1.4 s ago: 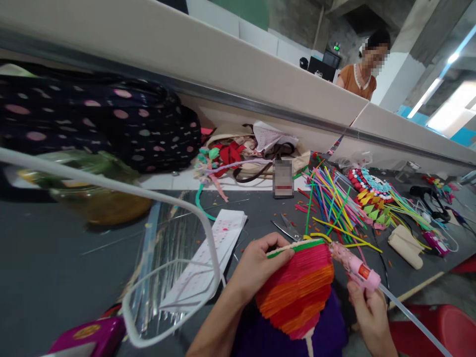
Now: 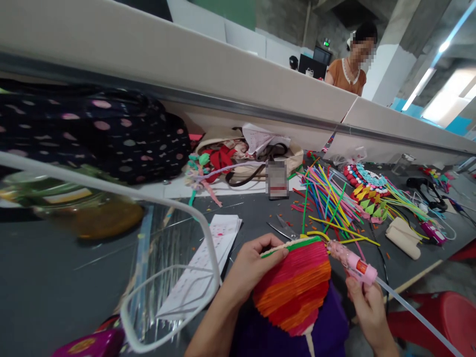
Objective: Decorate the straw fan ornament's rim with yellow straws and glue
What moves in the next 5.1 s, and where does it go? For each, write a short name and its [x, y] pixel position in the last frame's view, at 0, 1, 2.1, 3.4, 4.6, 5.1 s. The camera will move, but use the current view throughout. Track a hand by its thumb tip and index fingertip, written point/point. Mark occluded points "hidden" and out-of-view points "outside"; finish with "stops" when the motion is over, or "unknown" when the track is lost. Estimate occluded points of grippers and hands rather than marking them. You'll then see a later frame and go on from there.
right hand: [349, 282]/[344, 283] [350, 283]/[344, 289] [352, 283]/[345, 294] [353, 287]/[345, 296] [354, 284]/[346, 293] [354, 284]/[342, 288]

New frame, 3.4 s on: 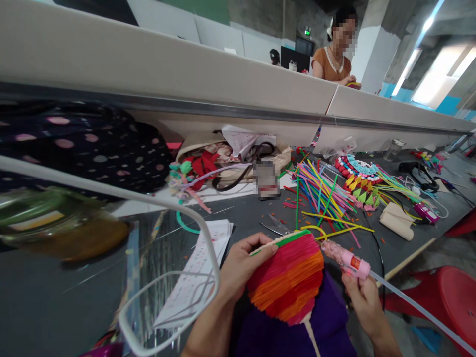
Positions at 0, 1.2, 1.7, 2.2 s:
right hand: [344, 275]/[339, 284] [345, 271]/[339, 280] [344, 272]/[334, 276] [342, 273]/[337, 261]

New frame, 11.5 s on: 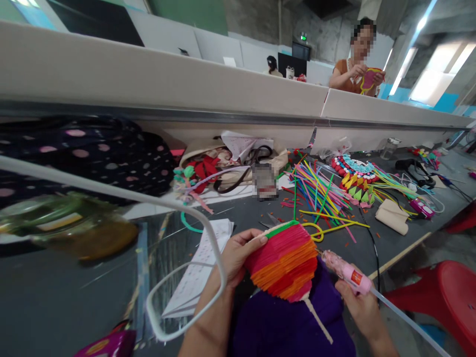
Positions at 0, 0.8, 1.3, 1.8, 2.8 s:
right hand: [337, 282]/[330, 262] [336, 282]/[331, 261] [336, 281]/[332, 263] [336, 281]/[331, 265] [338, 282]/[333, 273]

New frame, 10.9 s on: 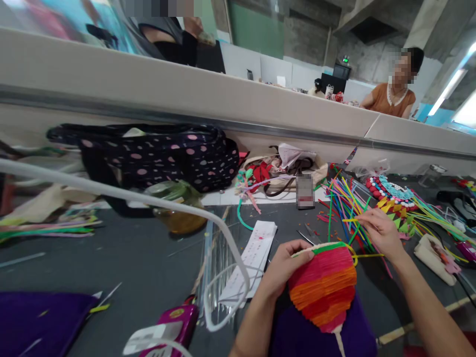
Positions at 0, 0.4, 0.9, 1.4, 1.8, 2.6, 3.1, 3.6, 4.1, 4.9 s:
yellow pipe-cleaner straw: [358, 218] [357, 235] [354, 238] [356, 238] [357, 237] [358, 242] [360, 244] [364, 244] [367, 243] [368, 247]
left hand: [317, 254]/[312, 256] [316, 255]/[313, 257] [313, 247]/[312, 257] [313, 247]/[310, 257] [311, 248]/[308, 258] [309, 248]/[305, 259] [308, 250]/[303, 260] stops
right hand: [362, 223]/[354, 220] [340, 236]/[330, 237] [337, 238]/[327, 243] [333, 240]/[324, 245] [332, 242]/[321, 247] [329, 243]/[321, 246] [333, 243]/[324, 249] [336, 245]/[324, 249] [336, 244]/[324, 249] [343, 244]/[336, 248]

